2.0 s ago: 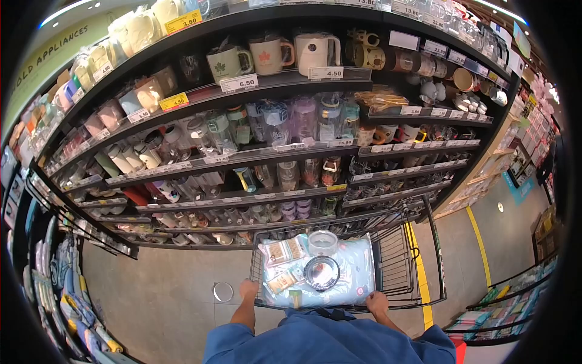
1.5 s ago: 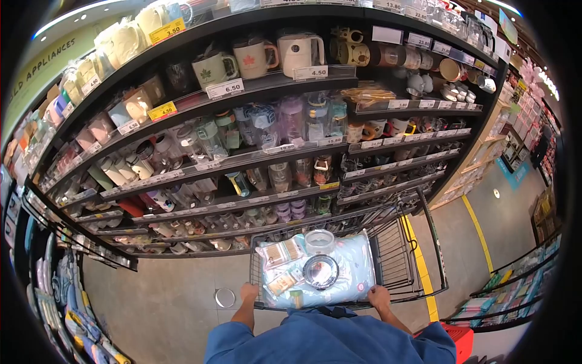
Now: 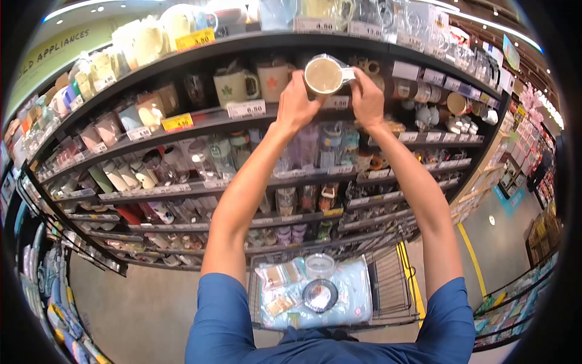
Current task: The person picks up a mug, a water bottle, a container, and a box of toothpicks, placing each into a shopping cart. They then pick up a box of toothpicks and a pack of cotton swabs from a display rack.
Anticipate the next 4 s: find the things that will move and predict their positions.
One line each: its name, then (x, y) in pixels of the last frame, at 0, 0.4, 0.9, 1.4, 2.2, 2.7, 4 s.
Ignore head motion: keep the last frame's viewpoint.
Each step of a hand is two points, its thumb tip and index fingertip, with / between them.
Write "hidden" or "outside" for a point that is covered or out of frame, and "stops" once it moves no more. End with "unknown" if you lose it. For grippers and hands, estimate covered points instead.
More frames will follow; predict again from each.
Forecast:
white mug: (324, 76) (341, 199) (346, 264) (342, 267) (347, 259) stops
clear water bottle with blue lid: (286, 155) (286, 155) (286, 155) (286, 155) (286, 155) (286, 155) (324, 250)
left hand: (326, 96)/(306, 75) (347, 208)/(331, 182) (348, 275)/(341, 261) (347, 277)/(340, 263) (305, 283)/(300, 274) (293, 209)/(286, 198) (329, 265)/(326, 258)
right hand: (355, 81)/(355, 67) (376, 205)/(375, 191) (363, 271)/(366, 265) (357, 273)/(363, 267) (369, 269)/(369, 266) (349, 187)/(347, 180) (336, 260)/(339, 236)

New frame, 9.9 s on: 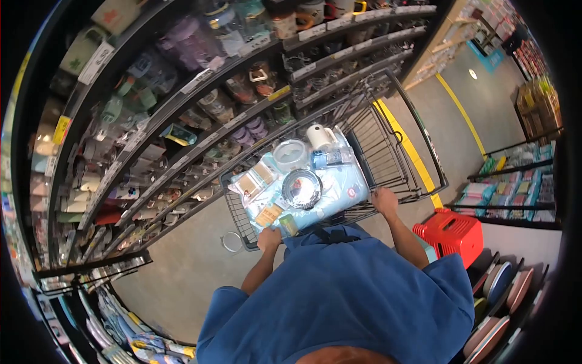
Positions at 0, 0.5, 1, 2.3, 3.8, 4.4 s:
clear gray bottle container: (216, 106) (216, 106) (216, 106) (216, 106) (218, 111) (225, 136)
left hand: (277, 230)/(273, 232) (277, 229)/(272, 232) (276, 229)/(272, 231) (274, 229)/(274, 232) (218, 105)/(215, 106) (233, 152)/(206, 149)
right hand: (376, 196)/(378, 196) (375, 195)/(378, 195) (375, 195)/(377, 195) (306, 183)/(318, 179) (219, 104)/(221, 94) (236, 154)/(222, 132)

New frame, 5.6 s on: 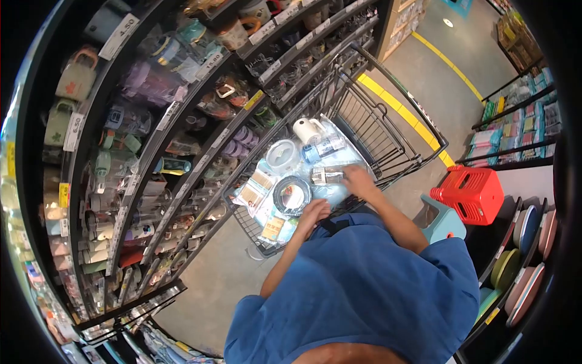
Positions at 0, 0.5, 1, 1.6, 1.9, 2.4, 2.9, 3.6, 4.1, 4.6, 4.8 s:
clear gray bottle container: (331, 175) (377, 126) stops
black wire shopping cart: (326, 159) (329, 161) (327, 160) (327, 159) (329, 157) (335, 154) (348, 150) (358, 131) (359, 121) (359, 116) (358, 116)
left hand: (323, 203)/(326, 201) (293, 233)/(292, 236) (293, 234)/(292, 238) (297, 235)/(294, 238) (296, 235)/(293, 237) (302, 234)/(300, 236) (319, 226)/(317, 230) (334, 200)/(332, 206) (340, 187)/(337, 194) (343, 180)/(340, 188) (342, 180)/(339, 188)
right hand: (346, 181)/(345, 170) (381, 171)/(385, 170) (384, 173)/(387, 171) (386, 174)/(390, 172) (385, 175)/(388, 174) (387, 178)/(392, 174) (400, 165)/(405, 162) (412, 135)/(415, 136) (414, 124)/(418, 125) stops

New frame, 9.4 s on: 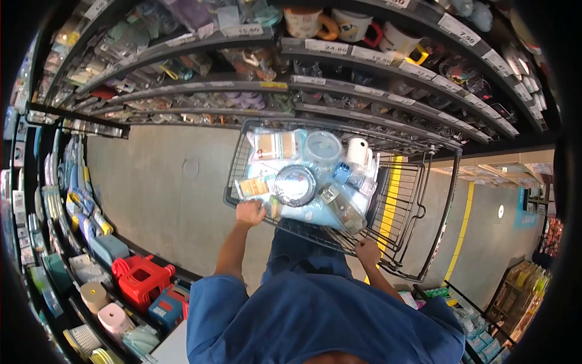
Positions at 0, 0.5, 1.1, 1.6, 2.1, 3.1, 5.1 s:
slim pack of gold utensils: hidden hidden hidden outside outside (315, 227) (362, 253)
left hand: (265, 208)/(259, 208) (266, 209)/(259, 209) (282, 138)/(277, 136) outside outside (294, 221)/(295, 214) (431, 23)/(439, 7)
right hand: (360, 244)/(362, 245) (362, 243)/(364, 243) (400, 183)/(403, 182) outside outside (343, 230)/(344, 227) (487, 55)/(489, 56)

